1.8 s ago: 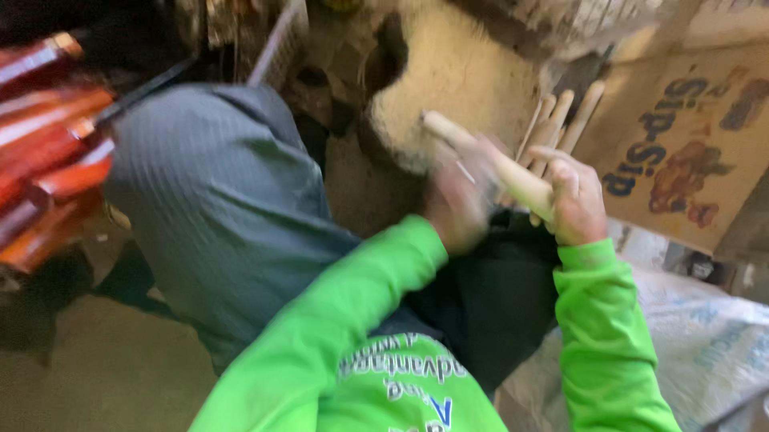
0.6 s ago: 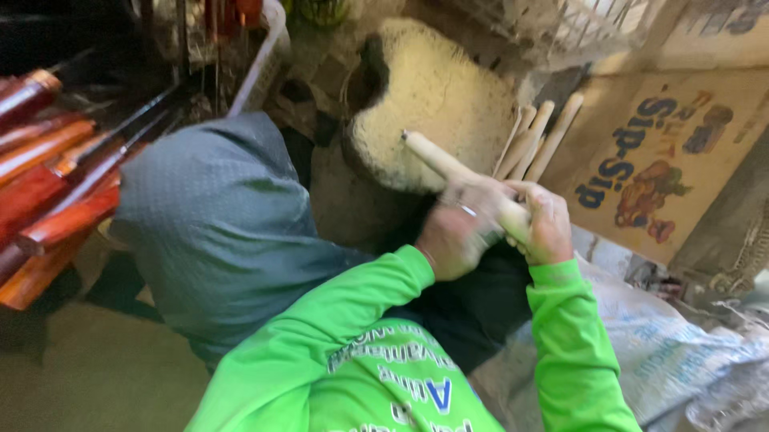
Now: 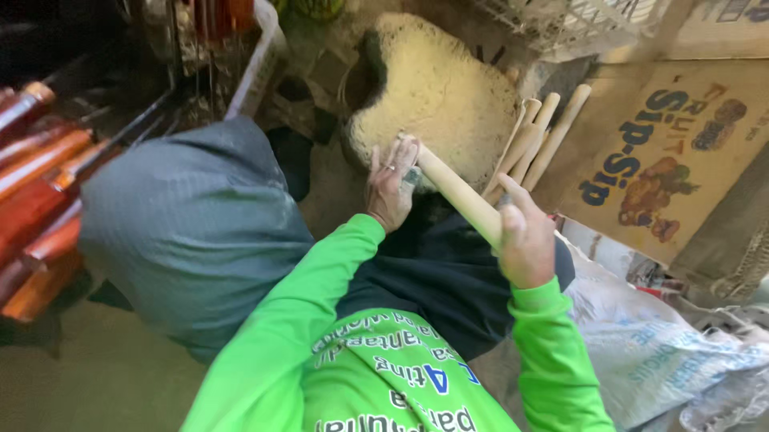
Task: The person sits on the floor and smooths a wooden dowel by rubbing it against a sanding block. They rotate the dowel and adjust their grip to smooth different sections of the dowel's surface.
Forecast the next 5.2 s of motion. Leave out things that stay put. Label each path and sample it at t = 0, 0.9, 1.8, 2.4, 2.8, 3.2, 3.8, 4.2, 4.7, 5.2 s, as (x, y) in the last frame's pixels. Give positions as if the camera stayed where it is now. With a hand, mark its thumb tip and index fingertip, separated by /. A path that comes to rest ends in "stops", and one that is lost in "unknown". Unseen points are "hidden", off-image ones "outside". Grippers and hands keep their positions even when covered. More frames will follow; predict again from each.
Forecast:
pale wooden dowel: (458, 192) (452, 195) (439, 200) (445, 202) stops
small piece of sandpaper: (412, 178) (433, 199) (421, 202) (438, 219) (430, 202) (429, 196) (454, 256) (451, 255) (429, 200) (448, 242)
left hand: (436, 187)/(444, 164) (440, 199)/(449, 171) (429, 200)/(439, 172) (446, 210)/(461, 191) (441, 198)/(457, 180) (440, 197)/(454, 180) (444, 210)/(458, 196) (451, 229)/(467, 207) (451, 211)/(462, 190) (444, 225)/(460, 199)
right hand: (511, 203)/(499, 178) (474, 241)/(484, 215) (463, 243)/(482, 187) (491, 232)/(500, 192) (491, 232)/(497, 193) (491, 232)/(494, 195) (499, 230)/(499, 192) (506, 229)/(501, 190) (509, 231)/(503, 195) (499, 230)/(500, 193)

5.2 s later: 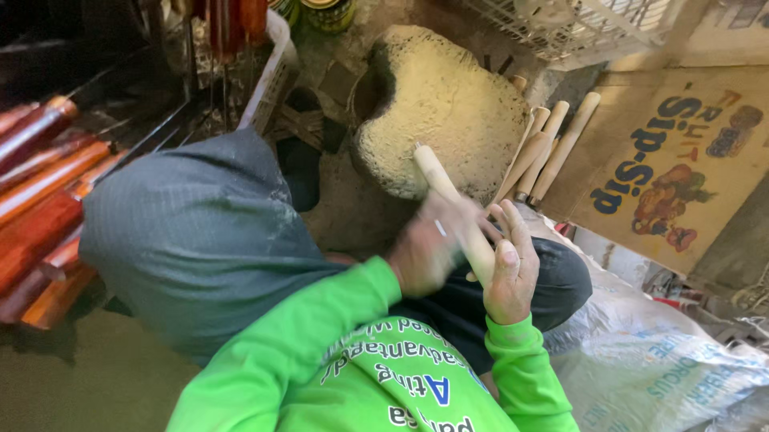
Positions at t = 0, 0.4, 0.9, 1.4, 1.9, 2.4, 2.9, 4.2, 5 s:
small piece of sandpaper: (458, 253) (457, 263) (448, 243) (433, 193) (431, 195) (463, 266) (444, 235) (449, 251) (465, 283)
left hand: (454, 236)/(469, 210) (453, 232)/(469, 208) (454, 234)/(473, 212) (444, 185)/(455, 154) (442, 209)/(455, 187) (450, 231)/(465, 212) (449, 223)/(464, 203) (451, 225)/(469, 207) (451, 237)/(459, 224)
right hand: (510, 241)/(510, 204) (490, 247)/(500, 206) (490, 246)/(499, 203) (502, 253)/(475, 228) (514, 235)/(477, 223) (501, 244)/(485, 209) (495, 245)/(484, 209) (506, 246)/(502, 207) (517, 239)/(505, 200)

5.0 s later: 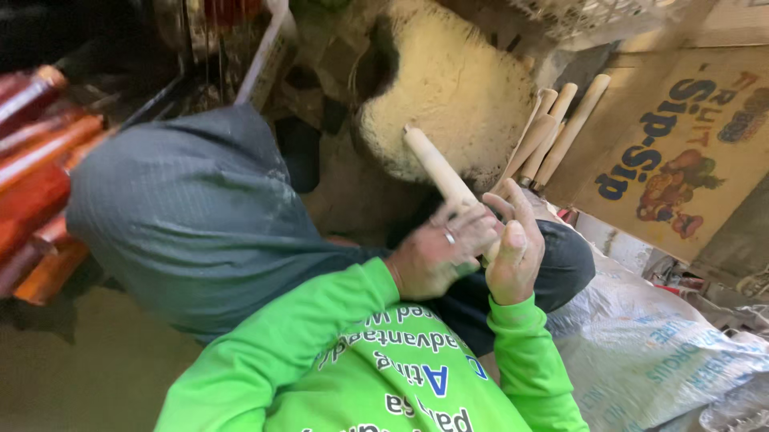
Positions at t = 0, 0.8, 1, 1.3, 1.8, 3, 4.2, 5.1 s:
small piece of sandpaper: (466, 266) (444, 216) (470, 264) (459, 243) (468, 269) (433, 203) (478, 272) (449, 224)
left hand: (453, 221)/(461, 207) (461, 219)/(474, 197) (467, 234)/(483, 205) (460, 223)/(473, 194) (465, 240)/(480, 214) (454, 211)/(463, 193) (479, 241)/(493, 220) (470, 229)/(484, 205)
right hand: (520, 223)/(509, 183) (529, 223)/(503, 188) (528, 224)/(501, 188) (532, 229)/(501, 191) (531, 230)/(497, 190) (532, 231)/(495, 188) (538, 226)/(502, 186) (540, 220)/(496, 185)

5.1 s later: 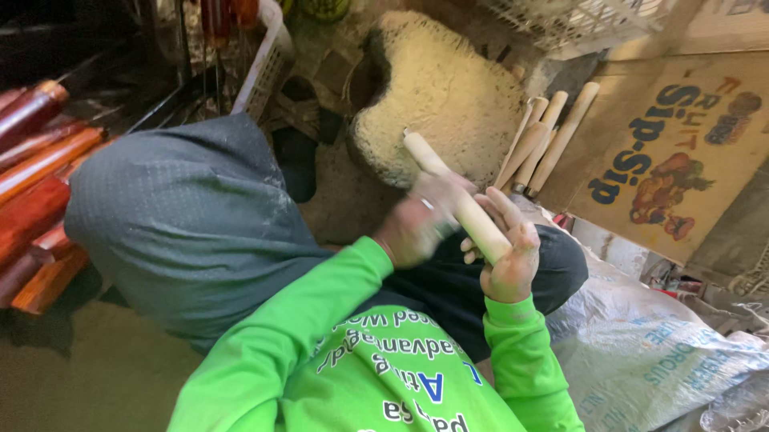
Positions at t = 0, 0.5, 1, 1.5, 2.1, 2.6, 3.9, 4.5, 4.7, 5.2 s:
pale wooden dowel: (457, 197) (449, 197) (448, 196) (456, 197) (448, 200) (439, 194) (436, 193) (437, 187) stops
small piece of sandpaper: (443, 230) (453, 244) (456, 258) (452, 229) (439, 223) (434, 194) (418, 153) (430, 174) (423, 161) (418, 144)
left hand: (464, 234)/(478, 210) (456, 229)/(471, 213) (463, 242)/(483, 212) (461, 228)/(475, 205) (446, 213)/(465, 194) (445, 199)/(455, 174) (429, 159)/(440, 137) (434, 169)/(443, 145) (430, 167)/(442, 148) (430, 146)/(442, 123)
right hand: (534, 225)/(490, 192) (516, 231)/(492, 187) (507, 242)/(511, 176) (535, 224)/(519, 190) (509, 240)/(513, 183) (475, 231)/(487, 188) (448, 232)/(466, 177) (445, 229)/(464, 175) (449, 232)/(464, 176) (455, 238)/(466, 184)

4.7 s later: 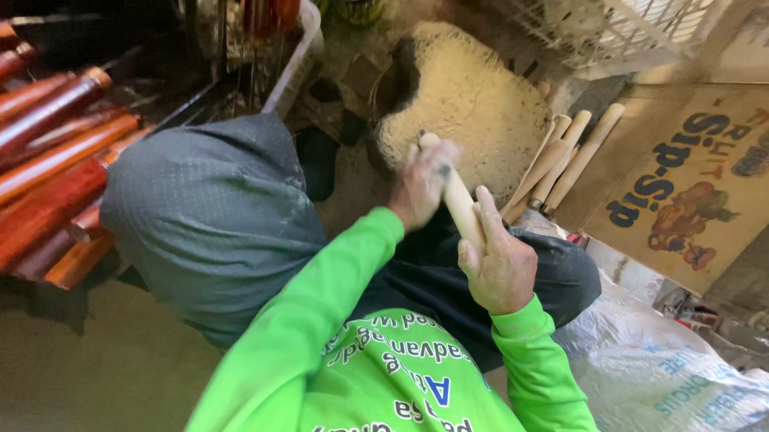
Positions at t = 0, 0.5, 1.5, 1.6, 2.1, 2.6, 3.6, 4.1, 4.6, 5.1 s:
pale wooden dowel: (455, 198) (457, 197) (451, 193) (453, 199) (451, 201) (449, 200) (435, 200) (433, 204) stops
small piece of sandpaper: (442, 170) (439, 153) (458, 237) (442, 198) (430, 173) (461, 246) (416, 178) (421, 154) (422, 158) (418, 199)
left hand: (449, 177)/(463, 159) (451, 157)/(464, 134) (454, 213)/(471, 190) (445, 197)/(462, 173) (443, 181)/(460, 155) (459, 221)/(471, 201) (425, 187)/(437, 161) (424, 169)/(435, 151) (426, 168)/(434, 147) (418, 182)/(427, 159)
right hand: (463, 243)/(483, 189) (469, 249)/(485, 197) (462, 247)/(479, 223) (459, 248)/(479, 214) (461, 247)/(478, 214) (462, 256)/(479, 217) (444, 251)/(458, 210) (445, 249)/(453, 214) (445, 253)/(450, 216) (443, 253)/(448, 217)

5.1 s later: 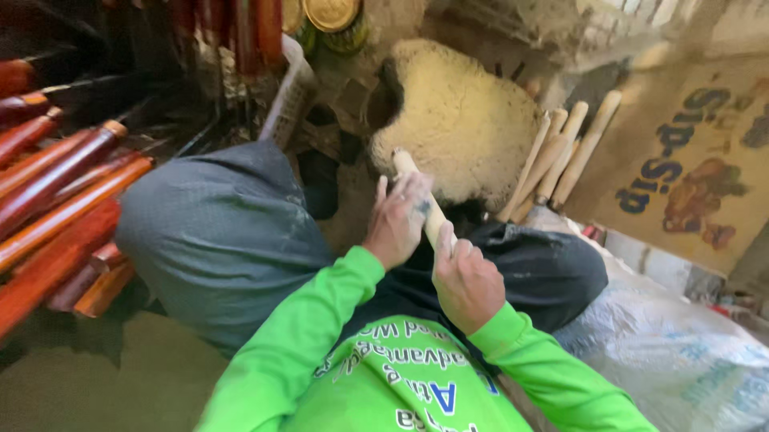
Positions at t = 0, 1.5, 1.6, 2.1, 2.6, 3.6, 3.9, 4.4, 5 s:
pale wooden dowel: (429, 214) (429, 205) (431, 208) (440, 208) (448, 210) (454, 210) (458, 211) (456, 213) (451, 214)
small piece of sandpaper: (422, 208) (416, 162) (426, 194) (437, 220) (435, 197) (451, 212) (434, 167) (445, 184) (440, 199)
left hand: (420, 190)/(426, 167) (422, 176)/(425, 159) (428, 186)/(434, 163) (436, 201)/(447, 173) (445, 190)/(451, 160) (452, 203)/(460, 176) (449, 184)/(457, 155) (451, 180)/(456, 158) (448, 192)/(452, 166)
right hand: (450, 257)/(450, 221) (449, 257)/(452, 219) (447, 258)/(454, 219) (453, 257)/(463, 217) (462, 256)/(475, 219) (466, 265)/(480, 227) (474, 262)/(484, 228) (471, 265)/(482, 230) (464, 271)/(479, 231)

